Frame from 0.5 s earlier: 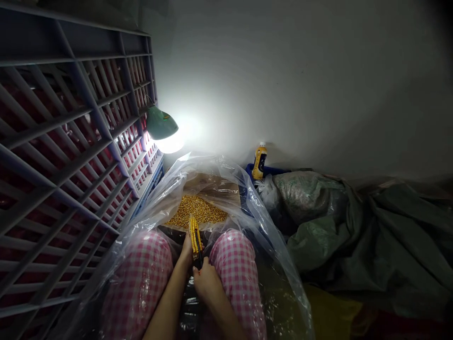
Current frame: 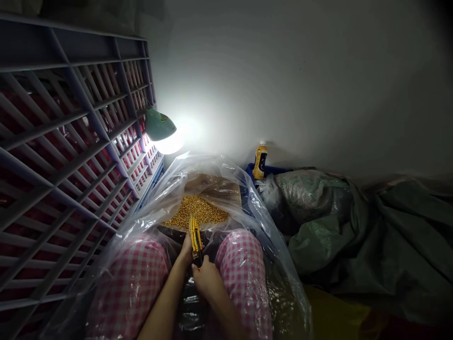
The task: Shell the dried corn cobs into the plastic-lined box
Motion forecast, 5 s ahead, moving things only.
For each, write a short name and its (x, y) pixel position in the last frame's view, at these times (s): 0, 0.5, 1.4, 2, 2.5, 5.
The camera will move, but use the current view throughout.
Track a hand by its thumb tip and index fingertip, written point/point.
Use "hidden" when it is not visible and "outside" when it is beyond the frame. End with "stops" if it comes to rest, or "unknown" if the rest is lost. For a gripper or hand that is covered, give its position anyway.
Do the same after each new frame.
right hand: (196, 267)/(200, 262) (192, 265)/(200, 248) stops

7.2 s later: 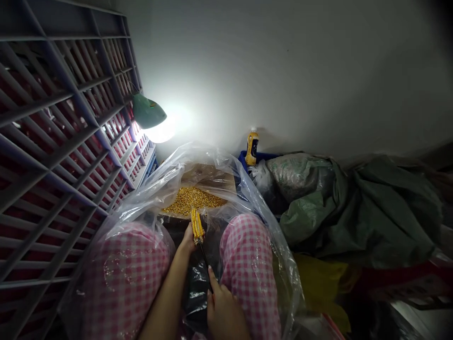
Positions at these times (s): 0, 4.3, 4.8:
orange-handled shelling tool: (209, 271) (203, 255) (213, 274)
right hand: (212, 295)/(209, 269) (202, 261)/(202, 247) (207, 256)/(206, 246)

